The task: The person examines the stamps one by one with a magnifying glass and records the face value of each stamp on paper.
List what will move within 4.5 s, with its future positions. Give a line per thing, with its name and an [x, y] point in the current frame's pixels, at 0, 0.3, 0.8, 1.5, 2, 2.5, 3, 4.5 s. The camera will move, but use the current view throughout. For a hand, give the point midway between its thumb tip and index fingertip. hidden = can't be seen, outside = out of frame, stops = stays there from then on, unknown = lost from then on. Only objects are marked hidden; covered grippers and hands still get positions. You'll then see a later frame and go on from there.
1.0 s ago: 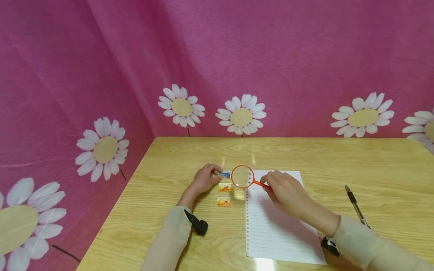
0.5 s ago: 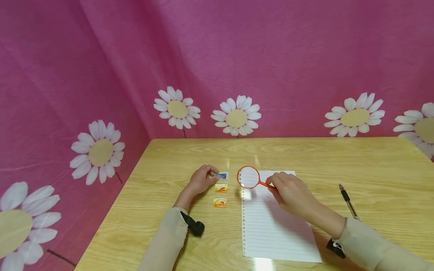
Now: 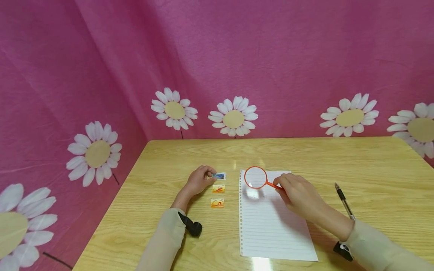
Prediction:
orange magnifying glass: [264, 181] [269, 181] [283, 182] [297, 182] [309, 183] [320, 184] [324, 185] [321, 198]
right hand: [276, 184] [282, 185] [296, 187] [309, 189] [320, 191] [331, 191] [332, 193] [326, 211]

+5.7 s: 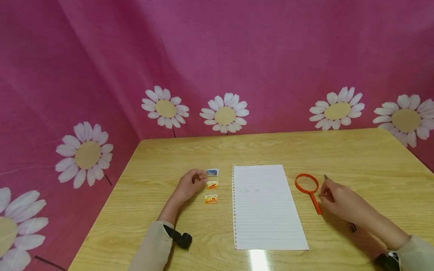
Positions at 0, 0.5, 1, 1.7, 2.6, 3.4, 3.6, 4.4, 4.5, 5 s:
black ballpoint pen: [340, 203] [340, 203] [340, 203] [340, 203] [345, 201] [343, 196] [342, 195] [345, 180] [350, 173] [371, 155]
left hand: [210, 176] [208, 191] [216, 210] [236, 226] [240, 232] stops
right hand: [318, 193] [323, 187] [324, 182] [323, 181] [325, 179] [328, 181] [328, 181] [335, 169] [336, 167] [340, 165]

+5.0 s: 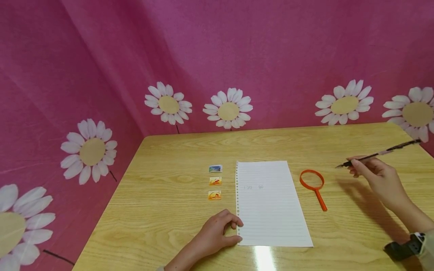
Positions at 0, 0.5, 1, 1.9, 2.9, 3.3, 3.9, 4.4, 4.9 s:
black ballpoint pen: [380, 154] [367, 169] [352, 174] [310, 174] [300, 173] [298, 173] [303, 174] [300, 174] [304, 173]
right hand: [346, 162] [332, 169] [318, 173] [285, 177] [279, 179] [279, 181] [282, 178] stops

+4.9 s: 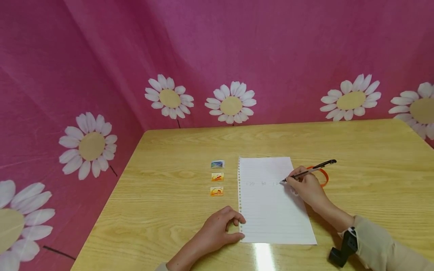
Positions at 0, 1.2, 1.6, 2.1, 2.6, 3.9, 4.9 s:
black ballpoint pen: [309, 171] [312, 172] [315, 172] [330, 173] [363, 175] [373, 182] hidden
right hand: [288, 176] [289, 175] [290, 174] [301, 172] [327, 171] [350, 166] unknown

